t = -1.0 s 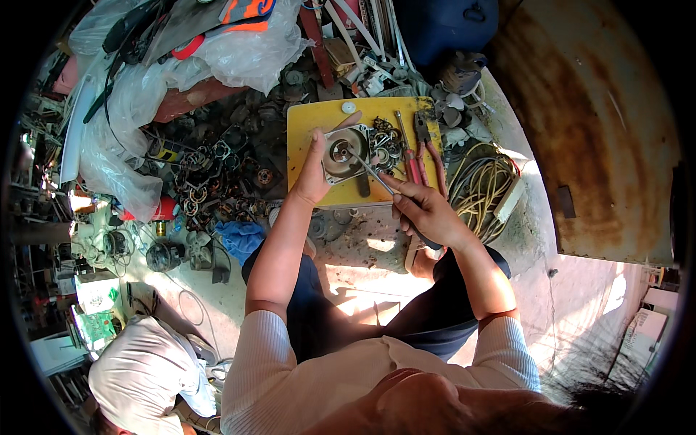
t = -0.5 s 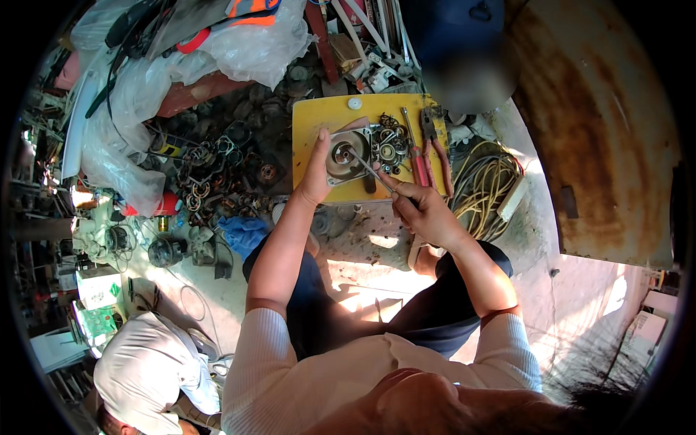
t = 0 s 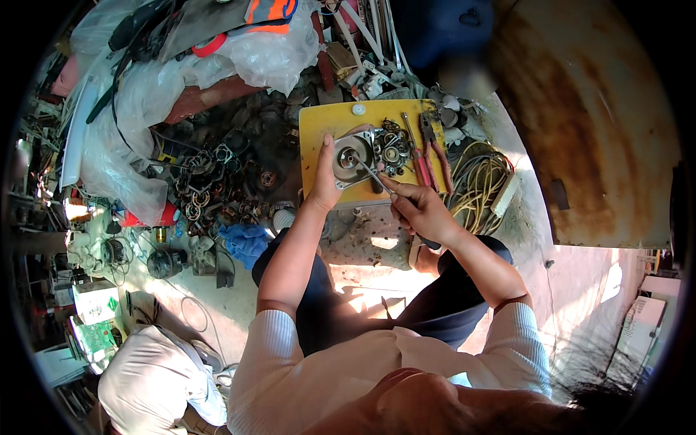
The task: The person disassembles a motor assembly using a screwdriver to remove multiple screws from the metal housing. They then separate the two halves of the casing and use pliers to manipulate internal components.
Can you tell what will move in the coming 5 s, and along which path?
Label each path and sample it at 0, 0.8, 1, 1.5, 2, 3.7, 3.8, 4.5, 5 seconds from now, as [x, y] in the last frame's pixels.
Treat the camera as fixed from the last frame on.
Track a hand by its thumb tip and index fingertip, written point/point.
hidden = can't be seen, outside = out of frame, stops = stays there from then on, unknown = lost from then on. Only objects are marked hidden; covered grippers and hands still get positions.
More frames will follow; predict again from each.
round metal motor housing: [351, 158] [341, 170] [341, 171] [345, 178] [327, 165] [343, 168] [344, 168] [361, 188] [345, 177]
long screwdriver with dark handle: [391, 194] [392, 172] [393, 175] [382, 176] [370, 192] [397, 179] [397, 178] [365, 207] [427, 139]
left hand: [325, 132]/[367, 130] [307, 141]/[350, 135] [311, 144]/[351, 136] [318, 146]/[351, 137] [290, 142]/[334, 132] [311, 142]/[356, 138] [310, 142]/[356, 138] [340, 151]/[388, 167] [317, 148]/[355, 151]
right hand: [396, 207]/[380, 181] [421, 183]/[382, 164] [418, 190]/[383, 169] [412, 186]/[379, 175] [378, 199]/[354, 190] [406, 187]/[395, 176] [405, 186]/[396, 178] [367, 218]/[362, 206] [410, 154]/[420, 152]

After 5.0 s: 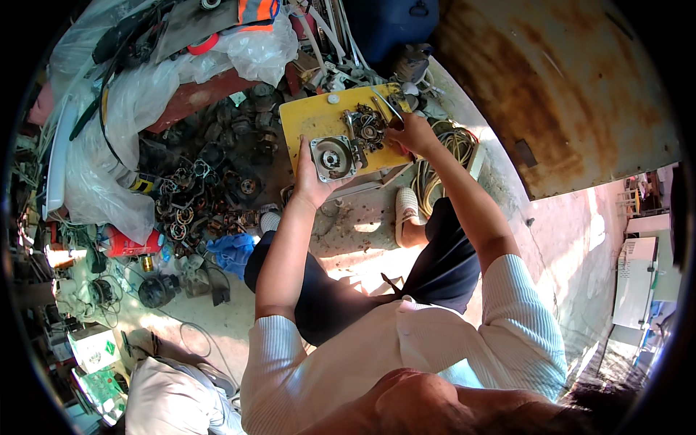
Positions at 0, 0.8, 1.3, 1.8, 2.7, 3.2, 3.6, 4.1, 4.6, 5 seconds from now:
round metal motor housing: [332, 159] [343, 168] [339, 164] [344, 163] [332, 187] [344, 199] [344, 205] [341, 203] [339, 201] [361, 217]
long screwdriver with dark handle: [398, 116] [388, 177] [386, 170] [383, 184] [401, 212] [387, 218] [377, 235] [381, 232] [377, 241] [385, 246]
left hand: [303, 136]/[336, 135] [317, 139]/[353, 145] [319, 139]/[345, 139] [326, 148]/[346, 141] [299, 168]/[336, 162] [314, 183]/[345, 175] [312, 189]/[349, 180] [303, 190]/[341, 176] [306, 193]/[338, 176] [375, 237]/[374, 202]
right hand: [386, 132]/[393, 129] [392, 181]/[368, 167] [388, 179]/[368, 161] [393, 194]/[364, 176] [406, 219]/[387, 202] [395, 229]/[374, 217] [378, 238]/[362, 223] [383, 232]/[364, 217] [371, 234]/[357, 223] [386, 247]/[373, 238]

